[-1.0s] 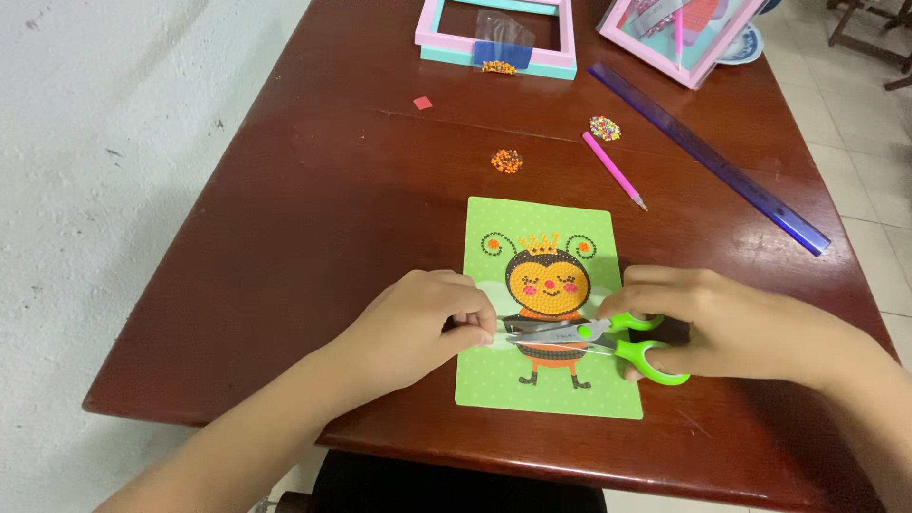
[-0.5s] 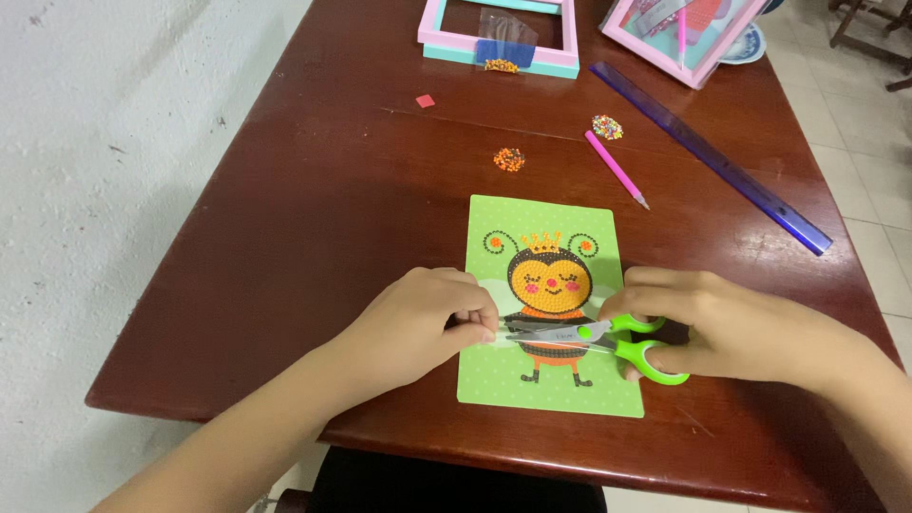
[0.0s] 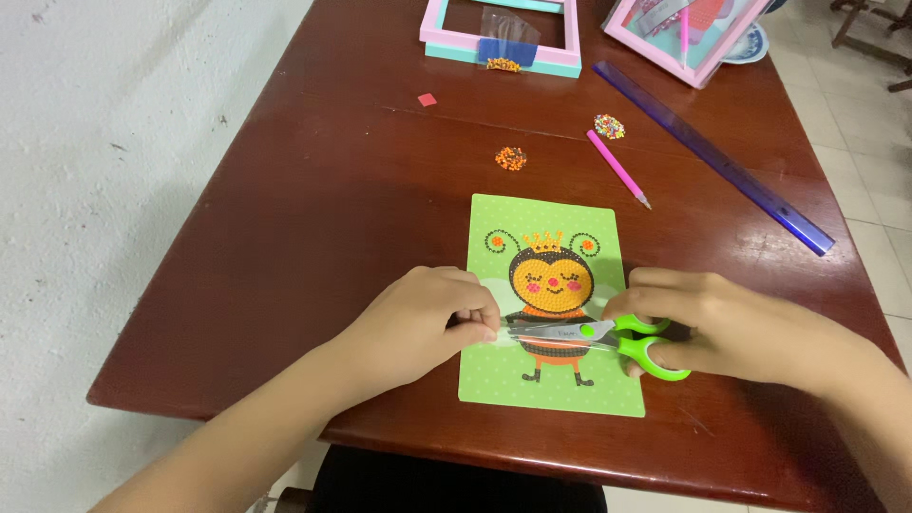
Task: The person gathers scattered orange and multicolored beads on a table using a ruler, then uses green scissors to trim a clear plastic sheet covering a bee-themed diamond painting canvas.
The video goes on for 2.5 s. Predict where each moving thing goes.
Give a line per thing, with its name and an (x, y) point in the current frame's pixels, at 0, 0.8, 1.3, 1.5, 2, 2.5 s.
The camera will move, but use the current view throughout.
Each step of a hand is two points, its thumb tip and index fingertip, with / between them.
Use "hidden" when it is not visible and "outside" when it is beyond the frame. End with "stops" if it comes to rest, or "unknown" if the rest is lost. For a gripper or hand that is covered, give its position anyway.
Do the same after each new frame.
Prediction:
green-handled scissors: (600, 335) (591, 336) (588, 335) (585, 333) (579, 331) (576, 332)
left hand: (486, 328)/(486, 342) (486, 330)/(486, 342) (485, 336)/(486, 313) stops
right hand: (653, 348)/(601, 324) (652, 349)/(595, 330) (649, 347)/(587, 326) (644, 349)/(580, 323) (628, 347)/(576, 322) (620, 346)/(574, 322)

